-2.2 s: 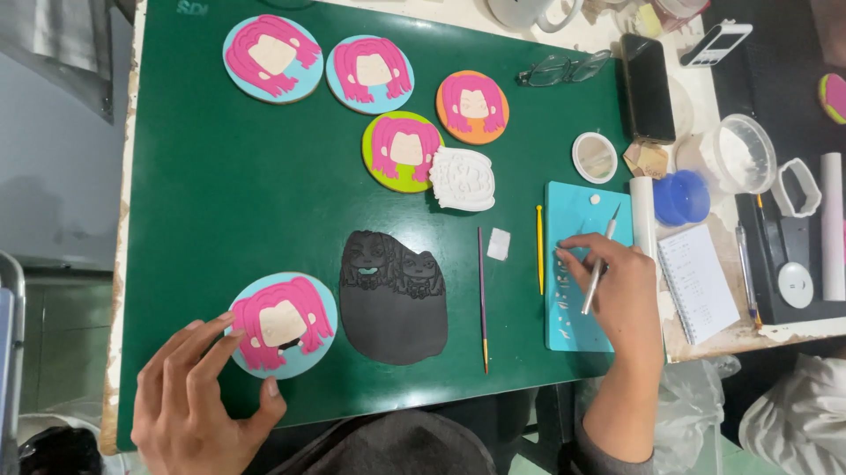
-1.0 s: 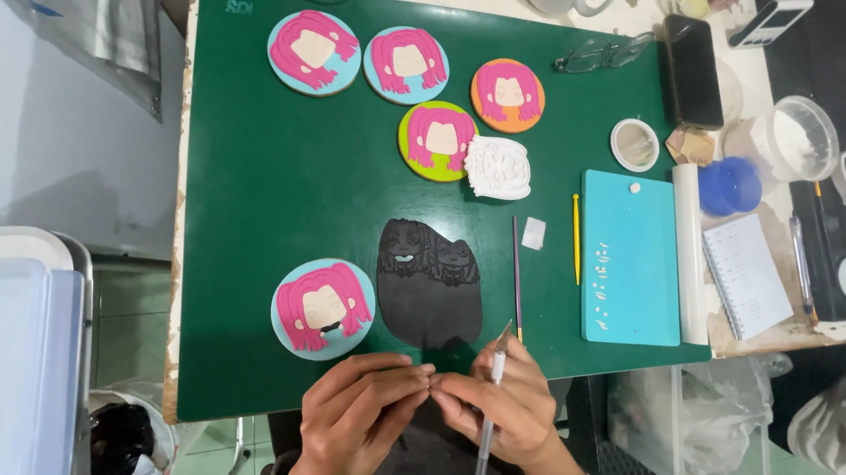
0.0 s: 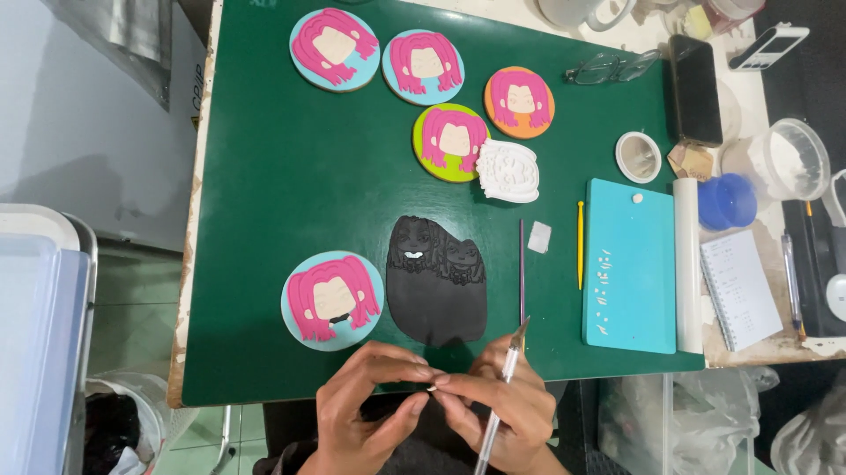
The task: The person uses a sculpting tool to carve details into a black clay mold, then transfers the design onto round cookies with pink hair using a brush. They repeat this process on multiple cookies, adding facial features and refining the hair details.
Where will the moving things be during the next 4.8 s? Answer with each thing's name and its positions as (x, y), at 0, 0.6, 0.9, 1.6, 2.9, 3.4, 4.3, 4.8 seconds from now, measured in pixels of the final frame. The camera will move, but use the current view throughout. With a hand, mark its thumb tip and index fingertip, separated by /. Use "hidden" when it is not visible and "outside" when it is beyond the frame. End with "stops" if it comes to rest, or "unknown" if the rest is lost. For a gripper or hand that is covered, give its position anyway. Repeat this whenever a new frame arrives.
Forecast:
silver craft knife: (500, 401) (497, 403) (498, 400) (495, 392) (391, 339) (386, 337) (384, 343) (399, 351)
tiny white fondant piece: (431, 388) (433, 393) (430, 389) (428, 384) (337, 323) (335, 322) (338, 321) hidden
left hand: (424, 387)/(427, 375) (428, 394)/(426, 388) (430, 391)/(426, 378) (423, 384)/(420, 378) (330, 388)/(316, 329) (339, 398)/(323, 331) (339, 394)/(331, 328) (340, 396)/(324, 323)
right hand: (436, 385)/(442, 376) (435, 388)/(440, 373) (436, 387)/(440, 376) (434, 381)/(436, 371) (344, 329)/(344, 321) (342, 325)/(340, 318) (349, 321)/(343, 319) (378, 342)/(379, 326)

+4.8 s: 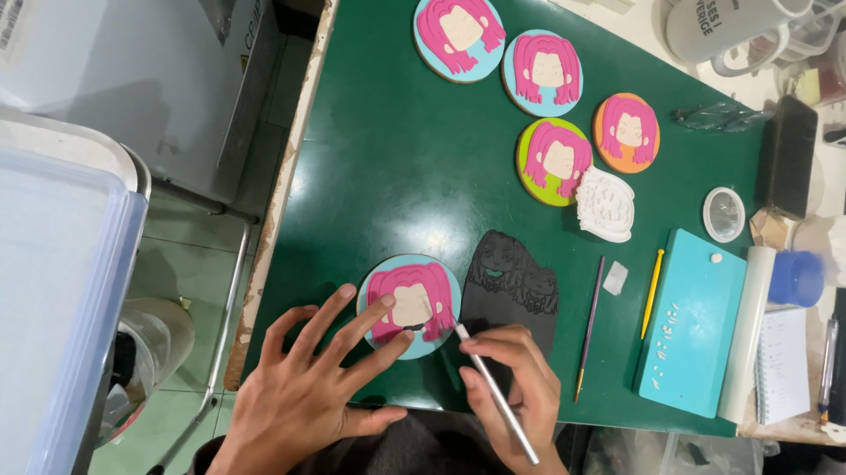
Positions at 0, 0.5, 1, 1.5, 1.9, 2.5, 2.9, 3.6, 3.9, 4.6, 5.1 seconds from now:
silver craft knife: (492, 384) (501, 406) (502, 399) (499, 396) (497, 396) (499, 396) (500, 396) (508, 401) (518, 394) (546, 423) (652, 438)
blue cookie with pink pigtails and black bow tie: (408, 306) (408, 307) (409, 305) (409, 304) (410, 303) (410, 302) (411, 302) (412, 304) (415, 303) (433, 318) (443, 279)
tiny white fondant piece: hidden hidden hidden (421, 331) (421, 331) hidden hidden hidden hidden hidden (418, 282)
left hand: (414, 415)/(407, 334) (420, 417)/(414, 328) (423, 413)/(415, 327) (424, 410)/(414, 335) (425, 409)/(415, 333) (423, 406)/(419, 331) (422, 404)/(410, 333) (420, 399)/(412, 334) (416, 394)/(417, 330) (410, 367)/(416, 316) (412, 317)/(408, 242)
right hand: (473, 371)/(467, 350) (461, 377)/(451, 366) (463, 377)/(454, 365) (461, 372)/(449, 363) (461, 371)/(449, 362) (461, 373)/(451, 363) (463, 374)/(452, 364) (472, 376)/(458, 365) (483, 370)/(468, 360) (520, 387)/(515, 378) (645, 406)/(640, 388)

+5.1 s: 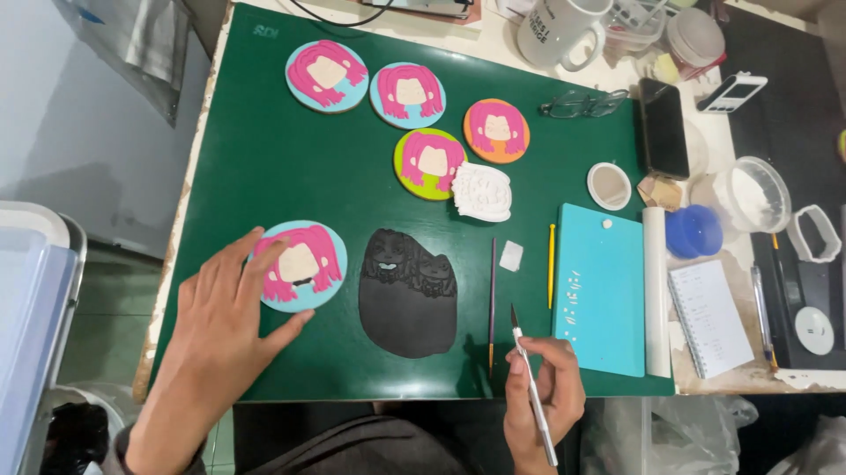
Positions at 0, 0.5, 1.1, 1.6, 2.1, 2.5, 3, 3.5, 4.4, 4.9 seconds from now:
silver craft knife: (533, 388) (557, 402) (550, 417) (554, 407) (538, 278) (512, 211) (710, 257) (742, 308) (544, 342) (516, 320)
blue cookie with pink pigtails and black bow tie: (299, 265) (325, 226) (327, 182) stops
lime green cookie with pink hair: (431, 164) (431, 164) (431, 164) (443, 170) (359, 239) (287, 299) (293, 288) (300, 291) stops
white plastic face stamp: (481, 193) (481, 193) (481, 193) (481, 193) (481, 193) (488, 198) (660, 259) (645, 260) stops
tiny white fondant piece: (311, 284) (332, 244) hidden hidden hidden (340, 203) stops
left hand: (306, 315)/(284, 245) (321, 274)/(316, 191) (420, 214)/(426, 138) (450, 207)/(450, 141) (375, 288)/(354, 206) (314, 336)/(254, 281) (325, 325)/(261, 268) (311, 335)/(266, 268) (308, 330)/(309, 280) (310, 329)/(310, 283)
right hand: (520, 358)/(520, 345) (544, 365)/(545, 343) (542, 374)/(516, 342) (546, 376)/(510, 347) (496, 277)/(518, 262) (513, 215)/(513, 211) (680, 250)/(700, 256) (734, 277)/(718, 285) (507, 327)/(514, 310) (493, 309)/(506, 318)

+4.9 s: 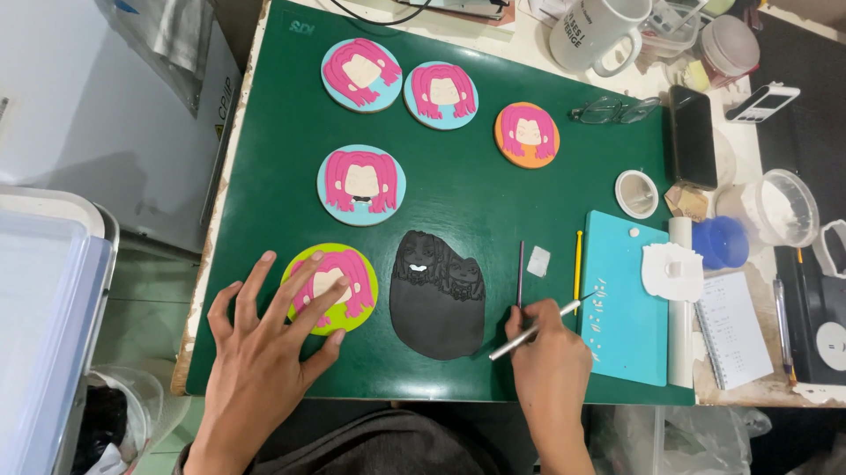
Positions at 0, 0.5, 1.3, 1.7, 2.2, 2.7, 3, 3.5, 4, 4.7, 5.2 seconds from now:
silver craft knife: (539, 327) (506, 363) (430, 358) (429, 362) (430, 382) (437, 373) (438, 362) (431, 363) (433, 374) (503, 337) (579, 304)
thin purple paintbrush: (520, 306) (488, 354) (409, 349) (408, 354) (407, 382) (415, 372) (420, 359) (417, 362) (418, 378) (508, 310) (553, 262)
left hand: (340, 331)/(341, 285) (344, 342)/(308, 264) (345, 337)/(298, 273) (343, 336)/(302, 277) (343, 334)/(303, 279) (341, 334)/(308, 279) (344, 335)/(310, 279) (344, 332)/(310, 278) (345, 334)/(309, 279) (343, 338)/(309, 268) (349, 339)/(305, 262)
right hand: (515, 315)/(529, 324) (462, 351)/(463, 345) (381, 345)/(386, 336) (380, 350)/(385, 341) (379, 370)/(384, 360) (386, 365)/(388, 359) (392, 350)/(393, 342) (391, 354)/(392, 346) (384, 365)/(388, 358) (488, 319)/(478, 327) (600, 292)/(564, 248)

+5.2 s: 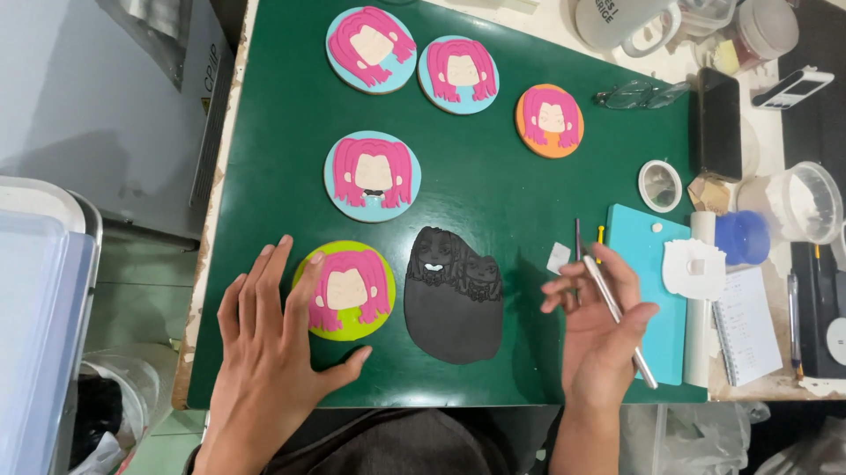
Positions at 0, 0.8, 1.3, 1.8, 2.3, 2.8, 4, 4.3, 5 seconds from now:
silver craft knife: (616, 314) (584, 283) (572, 294) (534, 292) (431, 351) (514, 287) (504, 288) (506, 289) (516, 300)
thin purple paintbrush: (578, 261) (593, 278) stops
left hand: (364, 345)/(317, 266) (278, 372)/(109, 334) (175, 386)/(277, 379) (270, 389)/(283, 408) (356, 354)/(353, 348) (340, 342)/(341, 335) (324, 359)/(343, 350) (320, 353)/(342, 349) (321, 363)/(338, 353)
right hand: (644, 305)/(597, 251) (542, 279)/(545, 271) (529, 283)/(523, 278) (501, 290)/(486, 284) (404, 347)/(383, 343) (472, 287)/(487, 281) (465, 285)/(478, 279) (466, 286)/(479, 281) (476, 295)/(485, 289)

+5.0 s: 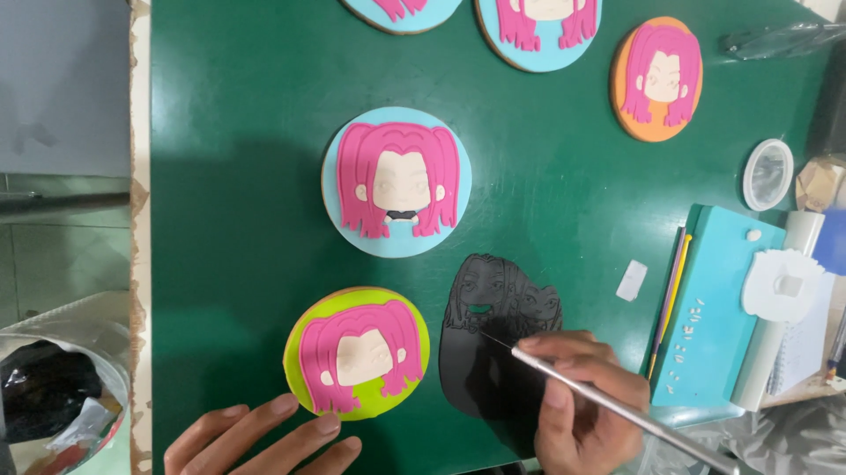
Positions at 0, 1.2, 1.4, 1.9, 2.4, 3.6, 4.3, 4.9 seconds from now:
silver craft knife: (611, 402) (505, 397) (503, 396) (506, 397) (525, 399) (572, 398) (548, 398) (562, 398)
left hand: (332, 451)/(353, 433) (352, 448)/(350, 432) (351, 441)/(347, 431) (350, 448)/(345, 431) (351, 464)/(349, 435) (347, 472)/(351, 436) outside/(355, 439) (346, 452)/(351, 431)
right hand: (549, 381)/(560, 369) (509, 397)/(496, 368) (504, 402)/(497, 370) (507, 407)/(507, 395) (517, 406)/(517, 400) (544, 383)/(556, 373) (531, 394)/(540, 380) (556, 400)/(577, 399)

